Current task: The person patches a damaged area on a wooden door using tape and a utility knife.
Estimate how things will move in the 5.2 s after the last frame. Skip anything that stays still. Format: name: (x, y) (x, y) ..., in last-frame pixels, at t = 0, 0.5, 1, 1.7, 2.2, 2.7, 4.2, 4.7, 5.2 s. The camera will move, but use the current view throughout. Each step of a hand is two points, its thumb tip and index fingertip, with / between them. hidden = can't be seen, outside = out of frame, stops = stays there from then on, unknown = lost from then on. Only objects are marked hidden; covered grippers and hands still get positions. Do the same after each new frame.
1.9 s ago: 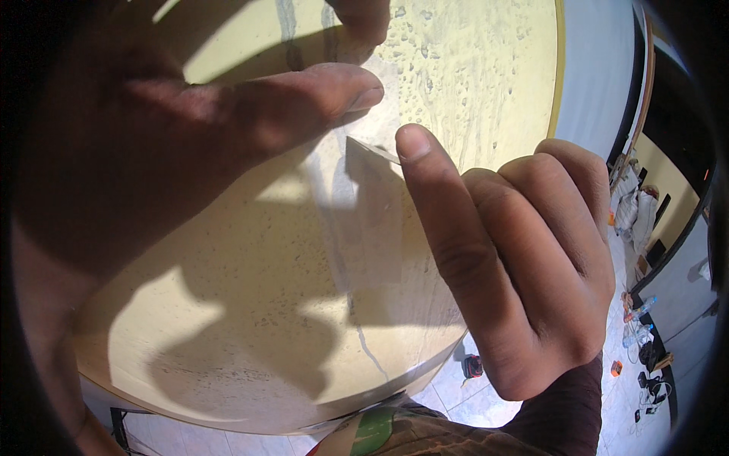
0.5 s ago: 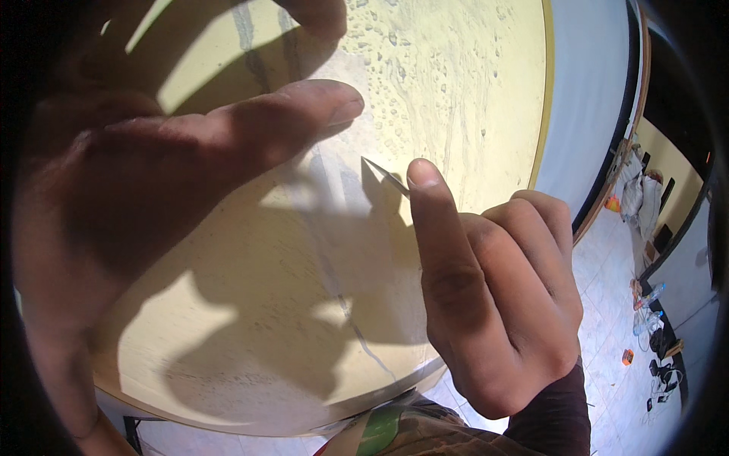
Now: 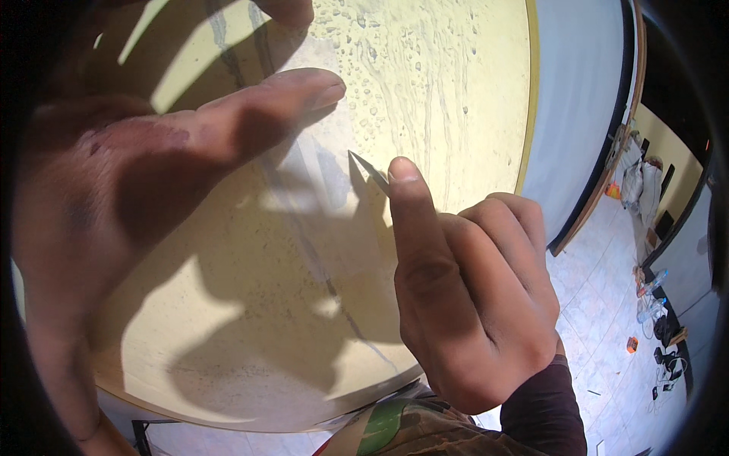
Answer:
metal utility knife blade: (374, 174) (380, 184) (385, 203) (394, 218) (380, 194) (355, 227) (429, 245) (396, 163) (334, 168)
right hand: (443, 239)/(424, 159) (450, 242)/(450, 177) (458, 249)/(465, 203) (423, 265)/(426, 242) (376, 246)/(378, 232) (354, 258)/(351, 252) (411, 278)/(414, 239) (429, 198)/(435, 182) (346, 167)/(353, 186)

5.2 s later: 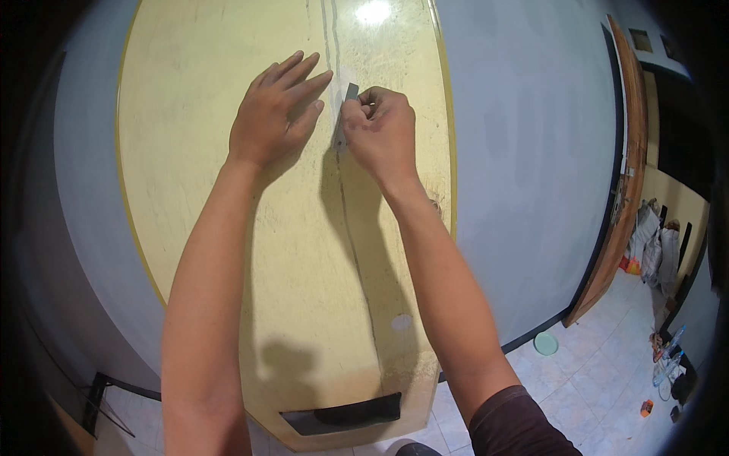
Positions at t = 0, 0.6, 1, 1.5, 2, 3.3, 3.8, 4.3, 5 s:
metal utility knife blade: (347, 109) (342, 97) (343, 95) (344, 95) (343, 94) (342, 96) (340, 103) (339, 107) (340, 110)
right hand: (351, 107)/(354, 122) (337, 102)/(346, 122) (337, 103)/(347, 123) (341, 101)/(347, 121) (340, 104)/(345, 123) (340, 103)/(342, 120) (340, 111)/(346, 126) (340, 116)/(344, 130) (341, 122)/(352, 128)

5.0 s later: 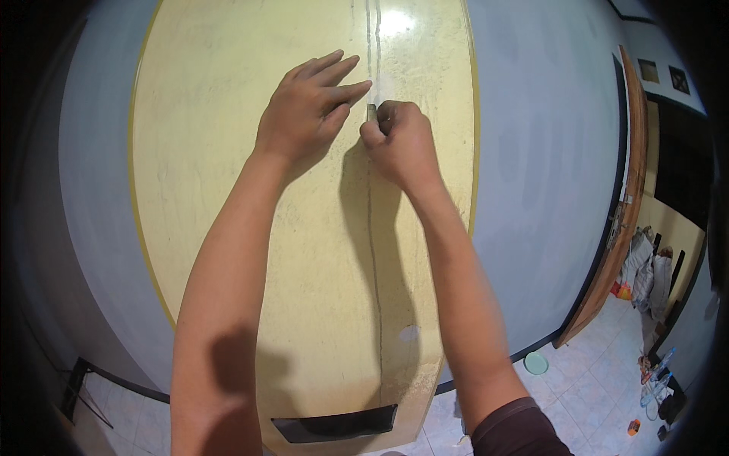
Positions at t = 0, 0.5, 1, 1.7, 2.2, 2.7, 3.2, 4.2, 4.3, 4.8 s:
metal utility knife blade: (371, 115) (378, 111) (384, 120) (385, 129) (438, 234) (427, 326) (380, 123) (374, 122) (375, 125) (378, 133)
left hand: (342, 98)/(366, 83) (340, 98)/(369, 83) (341, 96)/(366, 83) (341, 96)/(364, 82) (348, 104)/(361, 80) (351, 119)/(364, 88) (355, 109)/(370, 89) (359, 109)/(371, 86) (361, 109)/(372, 86) (366, 113)/(373, 86)
right hand: (371, 127)/(381, 135) (379, 122)/(395, 122) (386, 133)/(405, 134) (392, 141)/(403, 143) (437, 257)/(440, 247) (423, 341)/(425, 337) (384, 137)/(386, 141) (379, 133)/(379, 133) (380, 136)/(380, 136) (383, 147)/(385, 144)

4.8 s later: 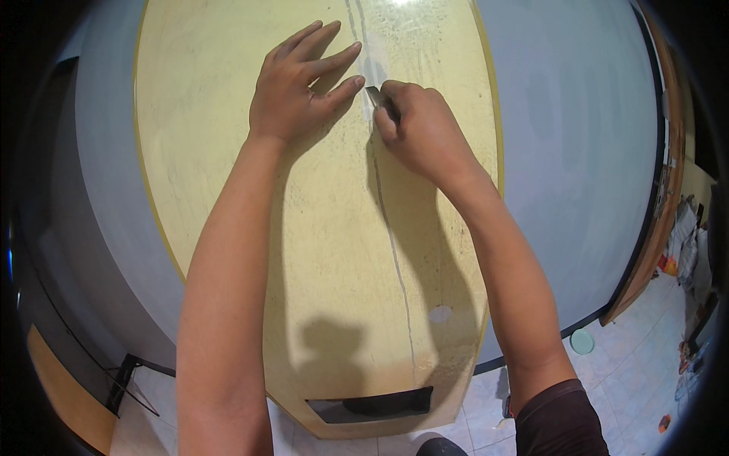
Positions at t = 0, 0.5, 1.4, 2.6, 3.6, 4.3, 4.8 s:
metal utility knife blade: (376, 98) (382, 108) outside (395, 189) (390, 172) (387, 164) (382, 157)
left hand: (358, 79)/(360, 49) (358, 80)/(361, 49) (321, 92)/(330, 55) outside outside stops
right hand: (383, 112)/(388, 109) (391, 122)/(396, 119) outside (401, 178)/(400, 190) (397, 152)/(398, 165) (394, 148)/(396, 156) (389, 142)/(390, 151)

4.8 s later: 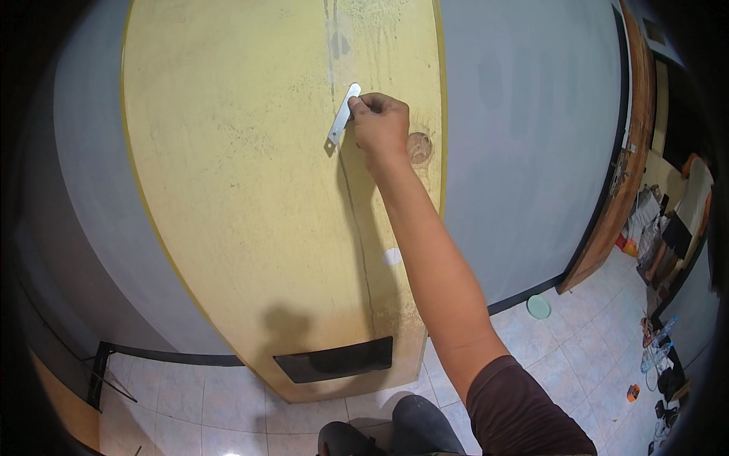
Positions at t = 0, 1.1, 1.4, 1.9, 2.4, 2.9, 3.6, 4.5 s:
metal utility knife blade: (344, 114) (421, 164) (375, 392) (340, 422) hidden hidden hidden hidden
left hand: outside/(321, 442) (349, 455)/(322, 440) (365, 419)/(356, 403) (353, 417)/(347, 414) (350, 436)/(337, 429) (354, 417)/(343, 410) (358, 414)/(349, 408) (375, 387)/(371, 381)
right hand: (351, 101)/(351, 110) (417, 168)/(421, 167) (375, 386)/(376, 383) (381, 259)/(381, 228) (366, 80)/(357, 68) (364, 79)/(358, 72) (364, 79)/(356, 70) (379, 107)/(389, 90)

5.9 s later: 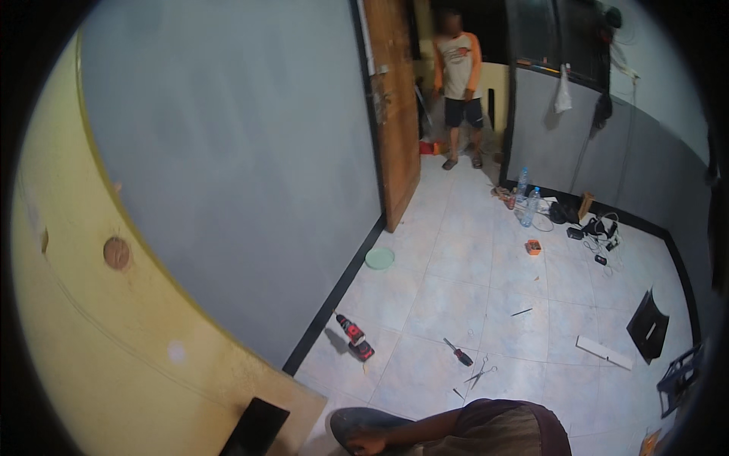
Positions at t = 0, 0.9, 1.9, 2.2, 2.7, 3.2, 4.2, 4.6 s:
metal utility knife blade: hidden outside (70, 177) (72, 207) (59, 235) stops
left hand: (319, 450)/(317, 448) outside unknown
right hand: (355, 451)/(348, 443) outside (72, 186)/(70, 174) (76, 212)/(76, 210) (55, 248)/(55, 250) (54, 247)/(53, 250) (49, 265)/(47, 253) (49, 266)/(47, 255)

